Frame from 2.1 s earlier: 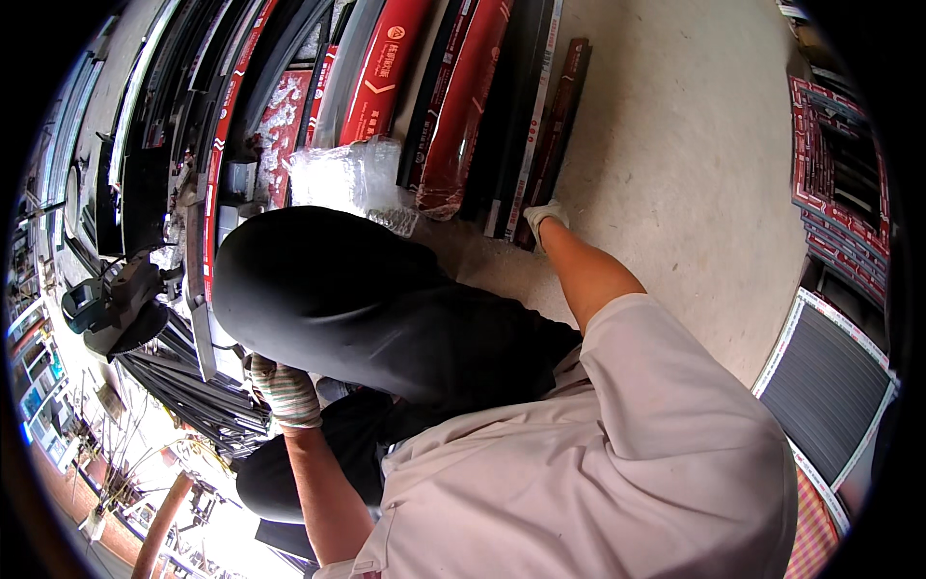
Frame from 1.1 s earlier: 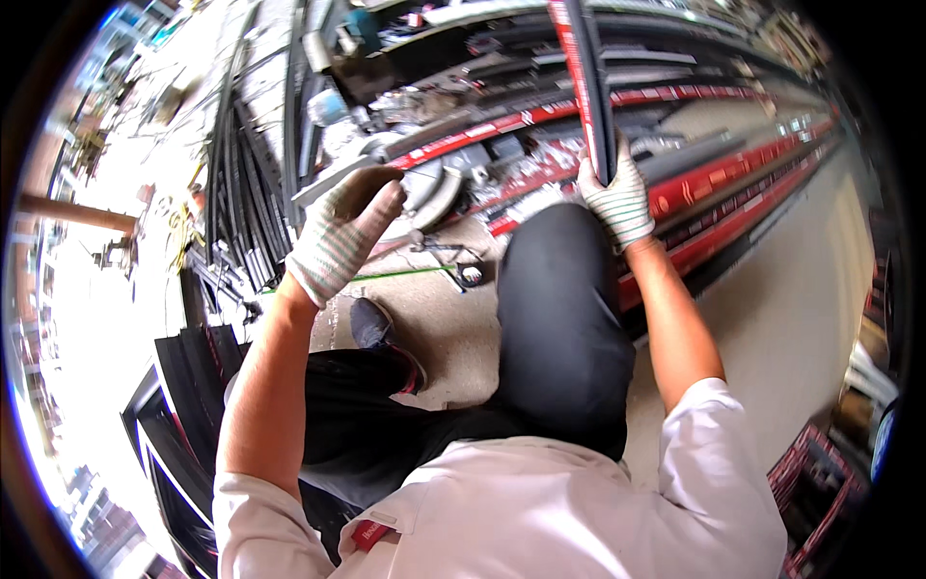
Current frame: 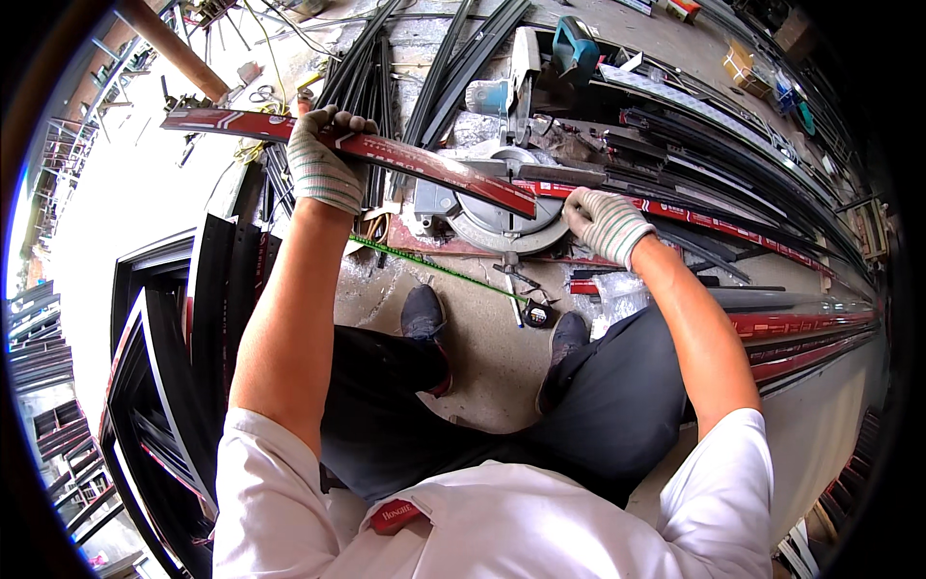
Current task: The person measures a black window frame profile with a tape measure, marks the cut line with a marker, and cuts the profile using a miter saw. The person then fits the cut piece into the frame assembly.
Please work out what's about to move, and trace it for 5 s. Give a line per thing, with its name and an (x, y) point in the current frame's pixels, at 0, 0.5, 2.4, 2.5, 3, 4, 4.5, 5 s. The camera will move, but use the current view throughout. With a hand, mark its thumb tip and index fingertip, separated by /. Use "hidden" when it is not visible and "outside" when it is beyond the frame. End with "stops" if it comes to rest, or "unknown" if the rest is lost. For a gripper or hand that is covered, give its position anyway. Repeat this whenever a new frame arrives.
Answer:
short black window frame profile with red film: (362, 148) (406, 92) (460, 169) (458, 178) (442, 220) (460, 215) (453, 200) (450, 204)
left hand: (327, 108)/(330, 113) (442, 105)/(438, 116) (455, 184)/(445, 161) (451, 195)/(442, 173) (431, 233)/(423, 206) (393, 229)/(397, 210) (381, 229)/(381, 209) (383, 230)/(376, 209)
right hand: (569, 213)/(573, 211) (525, 168)/(534, 147) (496, 144)/(501, 139) (505, 155)/(510, 155) (520, 214)/(522, 222) (523, 207)/(523, 216) (478, 180)/(487, 173) (472, 186)/(484, 172)

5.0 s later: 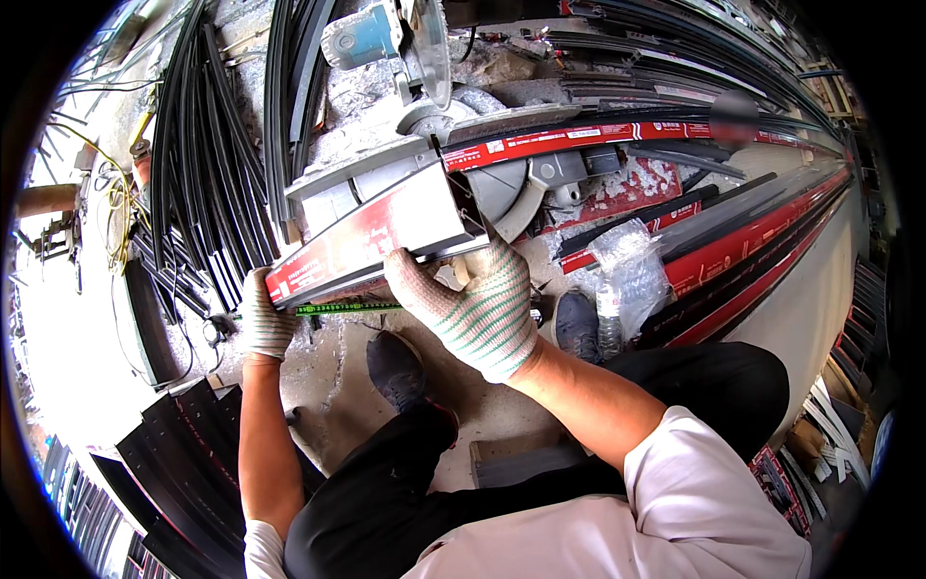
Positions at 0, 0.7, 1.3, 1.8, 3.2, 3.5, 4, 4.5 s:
short black window frame profile with red film: (365, 243) (384, 251) (433, 220) (388, 235) (372, 239) (372, 238) (363, 236) (355, 238)
left hand: (296, 289)/(275, 270) (336, 267)/(335, 252) (457, 274)/(447, 252) (349, 256)/(351, 241) (309, 267)/(308, 235) (306, 268)/(306, 239) (303, 258)/(303, 235) (318, 264)/(305, 220)
right hand: (390, 265)/(400, 219) (556, 177)/(533, 180) (563, 205)/(525, 209) (526, 194)/(510, 210) (517, 193)/(516, 207) (524, 203)/(524, 221) (523, 325)/(523, 282) (534, 318)/(518, 277)

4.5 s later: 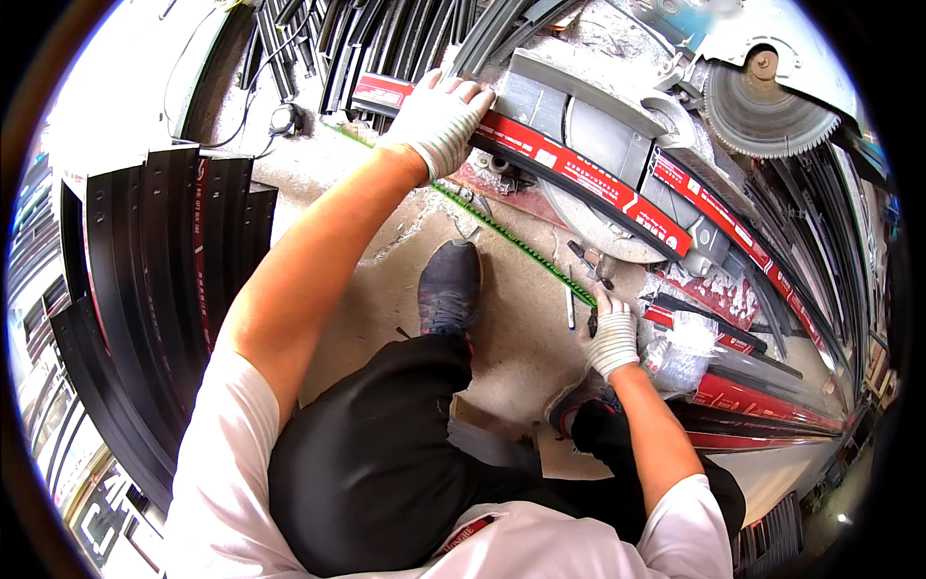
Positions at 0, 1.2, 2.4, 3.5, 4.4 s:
short black window frame profile with red film: (521, 143) (531, 147) (540, 155) (528, 145) (532, 149)
black tape measure with green blade: (599, 317) (714, 286) (700, 271) (710, 269) (709, 266)
left hand: (464, 135)/(490, 88) (453, 143)/(476, 96) (434, 135)/(465, 96) (458, 145)/(474, 102) (452, 137)/(463, 104)
right hand: (585, 329)/(600, 287) (703, 286)/(700, 268) (689, 269)/(688, 274) (701, 266)/(699, 267) (699, 266)/(698, 268)

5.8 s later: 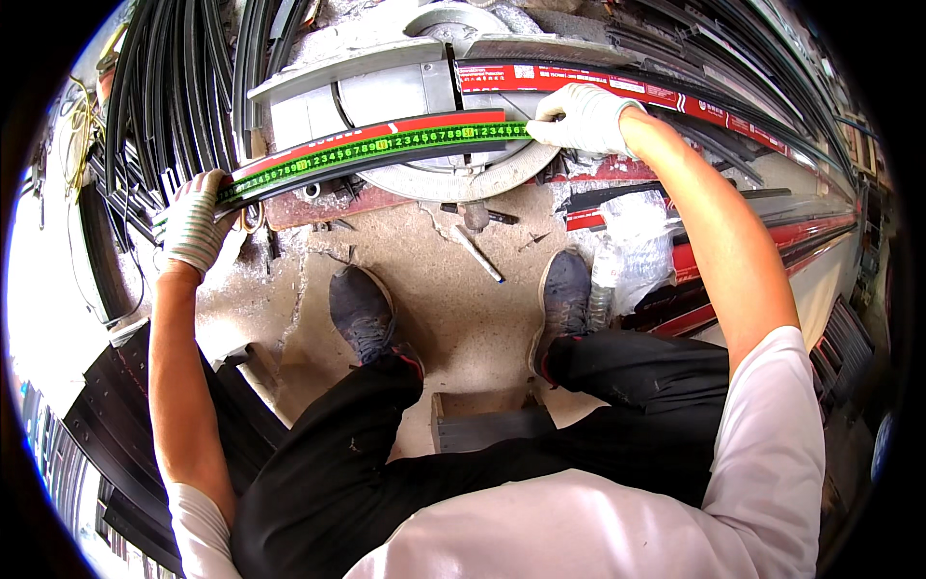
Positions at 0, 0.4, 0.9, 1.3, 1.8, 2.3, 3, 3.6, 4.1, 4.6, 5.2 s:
left hand: (227, 213)/(224, 176) (229, 210)/(225, 177) (227, 211)/(224, 169) (232, 213)/(222, 159) (355, 185)/(368, 119) (473, 182)/(481, 119) (473, 156)/(468, 111) (462, 155)/(469, 110) (460, 153)/(486, 119) stops

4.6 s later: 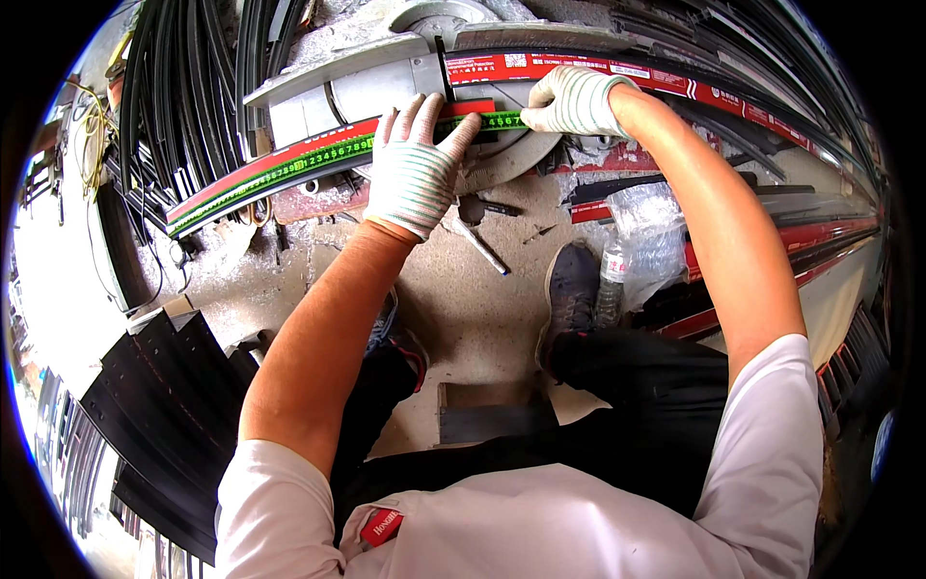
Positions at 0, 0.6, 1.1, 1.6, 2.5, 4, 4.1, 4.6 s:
black tape measure with green blade: (544, 110) (555, 107) (572, 101) stops
white marker with blue end: (485, 249) (485, 249) (485, 249) (485, 249) (500, 181) (499, 172) (498, 173) (490, 172)
left hand: (455, 147)/(477, 115) (457, 147)/(478, 117) (457, 147)/(478, 117) (456, 145)/(479, 113) (457, 149)/(479, 114) (466, 166)/(475, 111) stops
right hand: (527, 122)/(539, 119) (536, 124)/(540, 113) (545, 89)/(552, 84) (538, 189)/(544, 194) (514, 206)/(521, 193) (477, 172)/(475, 168) (475, 174)/(474, 169) (466, 172)/(471, 167)

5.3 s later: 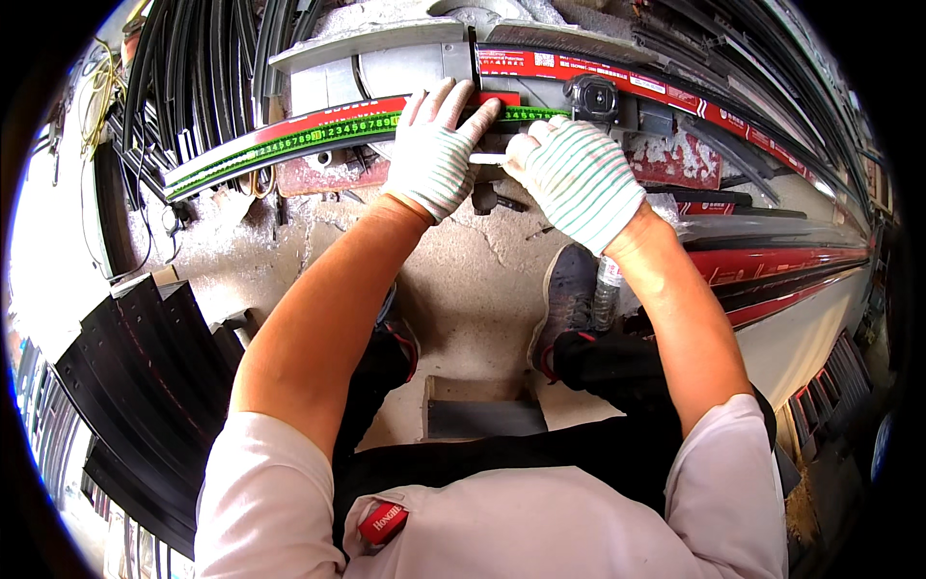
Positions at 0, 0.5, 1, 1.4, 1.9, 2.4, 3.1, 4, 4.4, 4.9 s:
white marker with blue end: (495, 159) (504, 164) (574, 113) (573, 74) (568, 77) (564, 83) (559, 87) (562, 85) stops
left hand: (495, 162)/(498, 102) (488, 157)/(499, 101) (465, 148)/(499, 101) (466, 142)/(497, 101) (463, 149)/(496, 103) (460, 145)/(496, 102) (459, 151)/(495, 103) (465, 140)/(497, 103) stops
right hand: (513, 162)/(525, 153) (523, 154)/(541, 163) (590, 117)/(578, 109) (589, 61)/(572, 64) (556, 73)/(553, 70) (549, 81)/(547, 76) (544, 87)/(542, 80) (544, 87)/(543, 79) (545, 85)/(544, 77) (548, 81)/(548, 74)

